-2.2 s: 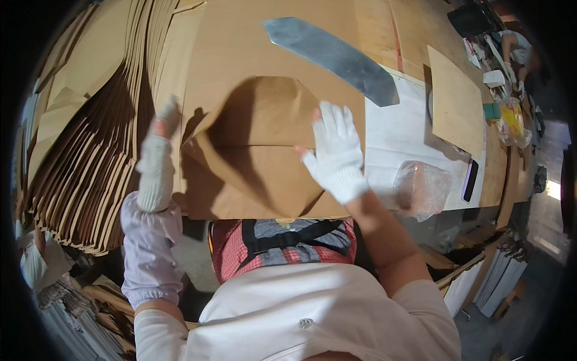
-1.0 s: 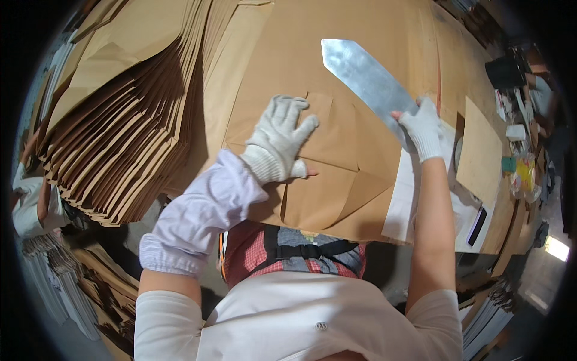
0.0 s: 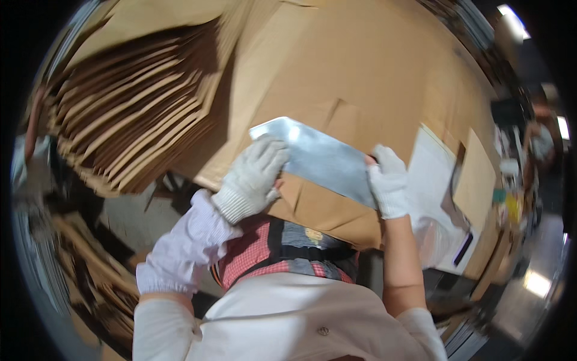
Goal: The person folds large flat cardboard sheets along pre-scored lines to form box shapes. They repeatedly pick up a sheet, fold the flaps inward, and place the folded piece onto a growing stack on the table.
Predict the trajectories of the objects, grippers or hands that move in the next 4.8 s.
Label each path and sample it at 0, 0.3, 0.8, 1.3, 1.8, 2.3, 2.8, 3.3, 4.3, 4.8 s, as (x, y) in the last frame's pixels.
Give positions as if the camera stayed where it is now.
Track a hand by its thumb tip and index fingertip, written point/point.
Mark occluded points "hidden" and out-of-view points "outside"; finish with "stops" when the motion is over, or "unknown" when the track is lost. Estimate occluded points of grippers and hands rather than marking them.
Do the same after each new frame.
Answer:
pointed metal template plate: (317, 158) (328, 161) (325, 164) (323, 159) (334, 145) (326, 163) (321, 161) (355, 125) (397, 126) (395, 125)
brown kraft paper bag sheet: (338, 104) (338, 104) (338, 104) (344, 94) (343, 95) (345, 101) (350, 88) (345, 91) (348, 97) (338, 83)
left hand: (268, 185)/(280, 156) (258, 178)/(274, 153) (253, 186)/(274, 154) (273, 165)/(278, 156) (288, 135)/(290, 93) (302, 188)/(338, 153) (256, 142)/(248, 131) (243, 140)/(246, 129) (243, 137)/(247, 130) (281, 74)/(289, 76)
right hand: (365, 157)/(370, 157) (322, 182)/(340, 150) (322, 181)/(336, 152) (358, 200)/(359, 192) (353, 177)/(379, 155) (331, 189)/(342, 161) (379, 153)/(396, 148) (374, 123)/(382, 120) (425, 146)/(414, 134) (369, 178)/(375, 180)

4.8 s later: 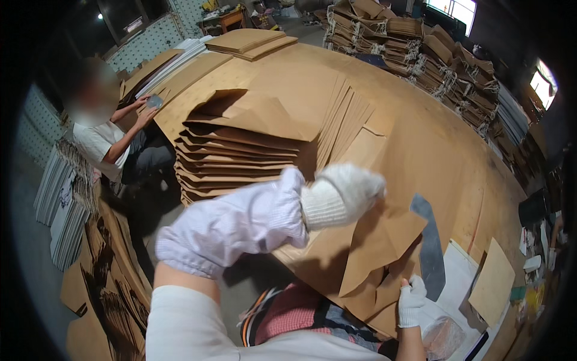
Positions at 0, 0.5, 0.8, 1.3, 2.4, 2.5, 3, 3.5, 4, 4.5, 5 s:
brown kraft paper bag sheet: (397, 203) (274, 107) (277, 112) (293, 96) stops
brown kraft paper bag sheet: hidden (397, 192) (397, 192) (399, 223) (397, 222) (400, 210) (401, 200) (401, 203) (401, 210) (414, 210) (413, 216)
left hand: (364, 194)/(368, 196) (187, 98)/(188, 95) (168, 143)/(172, 134) (334, 234)/(346, 212) (304, 232)/(321, 232) (316, 223)/(316, 221) (332, 212)/(320, 217) (331, 213)/(319, 211) (351, 247)/(358, 213) (376, 239)/(382, 210) (378, 207)/(386, 183)
right hand: (404, 281)/(409, 283) (294, 139)/(290, 132) (313, 225)/(318, 208) (414, 292)/(428, 285) (412, 294)/(416, 291) (418, 288)/(421, 285) (418, 285)/(431, 279) (397, 274)/(413, 252) (402, 275)/(425, 255) (398, 292)/(417, 276) (367, 287)/(374, 277)

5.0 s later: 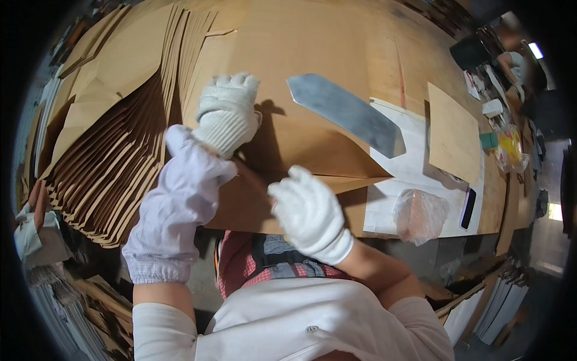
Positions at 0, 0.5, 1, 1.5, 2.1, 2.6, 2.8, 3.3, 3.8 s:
pointed metal template plate: (348, 111) (348, 111) (348, 111) (348, 111) (348, 111) (340, 105) (351, 99) (275, 169) (271, 173)
brown kraft paper bag sheet: (298, 99) (293, 123) (297, 113) (300, 116) (284, 117) (290, 117) (286, 113) (282, 109) (282, 109)
left hand: (250, 111)/(246, 81) (273, 228)/(276, 215) (297, 170)/(305, 147) (305, 173)/(290, 155) (253, 188)/(243, 152) (269, 190)/(264, 142) (290, 168)/(277, 128) (244, 206)/(245, 179) (242, 208)/(242, 181)
right hand: (278, 208)/(277, 194) (390, 186)/(358, 160) (325, 182)/(335, 153) (330, 186)/(341, 160) (305, 162)/(316, 132) (366, 129)/(386, 112) (379, 113)/(391, 110) (324, 151)/(331, 150) (320, 153)/(326, 151)

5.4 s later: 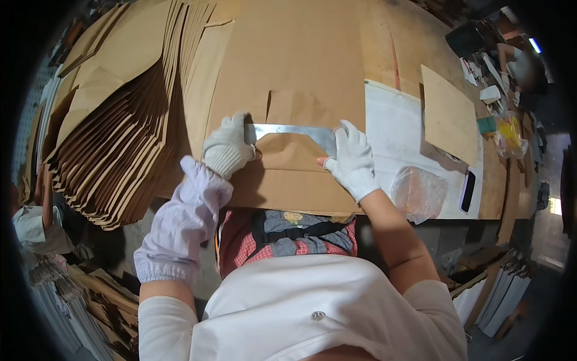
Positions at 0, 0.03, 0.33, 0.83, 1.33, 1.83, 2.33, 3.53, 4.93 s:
pointed metal template plate: (290, 133) (291, 132) (291, 135) (292, 142) (349, 83) (377, 90) stops
brown kraft paper bag sheet: (293, 83) (292, 82) (287, 82) (290, 76) (276, 82) (122, 38) (108, 98) (123, 50) (123, 50)
brown kraft paper bag sheet: hidden hidden hidden hidden hidden (282, 63) (282, 63) (291, 96) (287, 72)
left hand: (252, 151)/(245, 122) (251, 147)/(244, 116) (255, 136)/(258, 119) (244, 146)/(238, 120) (206, 142)/(204, 136) unknown
right hand: (323, 160)/(337, 136) (323, 158)/(338, 132) (318, 137)/(323, 125) (317, 153)/(333, 130) (355, 132)/(363, 116) (193, 45)/(198, 24) (174, 141)/(168, 128) (367, 151)/(366, 150) (360, 146)/(368, 138)

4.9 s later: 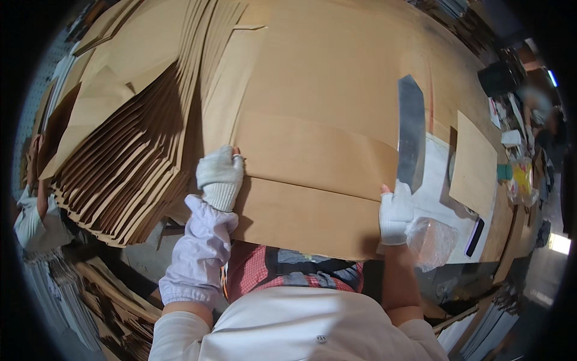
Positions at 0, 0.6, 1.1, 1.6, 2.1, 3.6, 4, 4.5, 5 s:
pointed metal template plate: (411, 134) (411, 134) (411, 134) (411, 134) (411, 134) (411, 134) (411, 134) (409, 129) (386, 126)
brown kraft paper bag sheet: (323, 99) (327, 101) (327, 107) (334, 113) (341, 120) (326, 125) (319, 123) (319, 125) (325, 118)
left hand: (237, 150)/(228, 159) (267, 156)/(260, 134) (275, 165)/(266, 122) (286, 177)/(283, 133) (283, 111)/(281, 102) (283, 162)/(289, 126) (261, 192)/(260, 154) (277, 201)/(274, 156) (307, 179)/(301, 140)
right hand: (383, 187)/(393, 180) (332, 182)/(343, 151) (360, 185)/(380, 156) (323, 217)/(343, 174) (302, 255)/(306, 237) (346, 202)/(364, 174) (320, 166)/(341, 137) (393, 147)/(414, 141) (413, 160)/(414, 154)

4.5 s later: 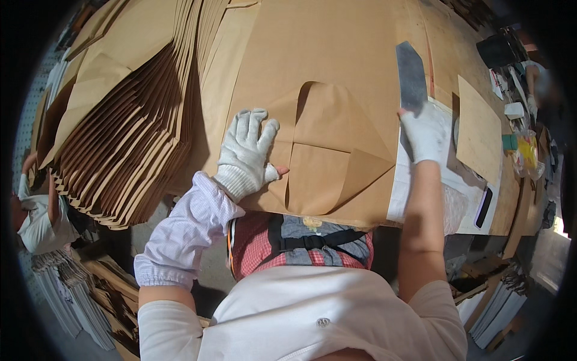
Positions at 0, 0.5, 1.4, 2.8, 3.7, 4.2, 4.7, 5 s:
pointed metal template plate: (413, 95) (389, 89) (301, 147) (326, 132) (318, 150) (406, 86) stops
brown kraft paper bag sheet: (320, 90) (326, 83) (319, 82) (328, 72) (325, 72) (308, 83) (97, 50) (124, 77)
left hand: (281, 170)/(276, 122) (311, 145)/(303, 105) (264, 180)/(269, 152) (277, 131)/(265, 97) (245, 139)/(234, 119) (237, 118)/(237, 115) unknown
right hand: (398, 113)/(419, 108) (419, 124)/(420, 118) (350, 137)/(353, 131) (349, 153)/(371, 131) (353, 151)/(370, 133) (375, 157)/(385, 144) (148, 34)/(146, 18) (154, 116)/(156, 109)

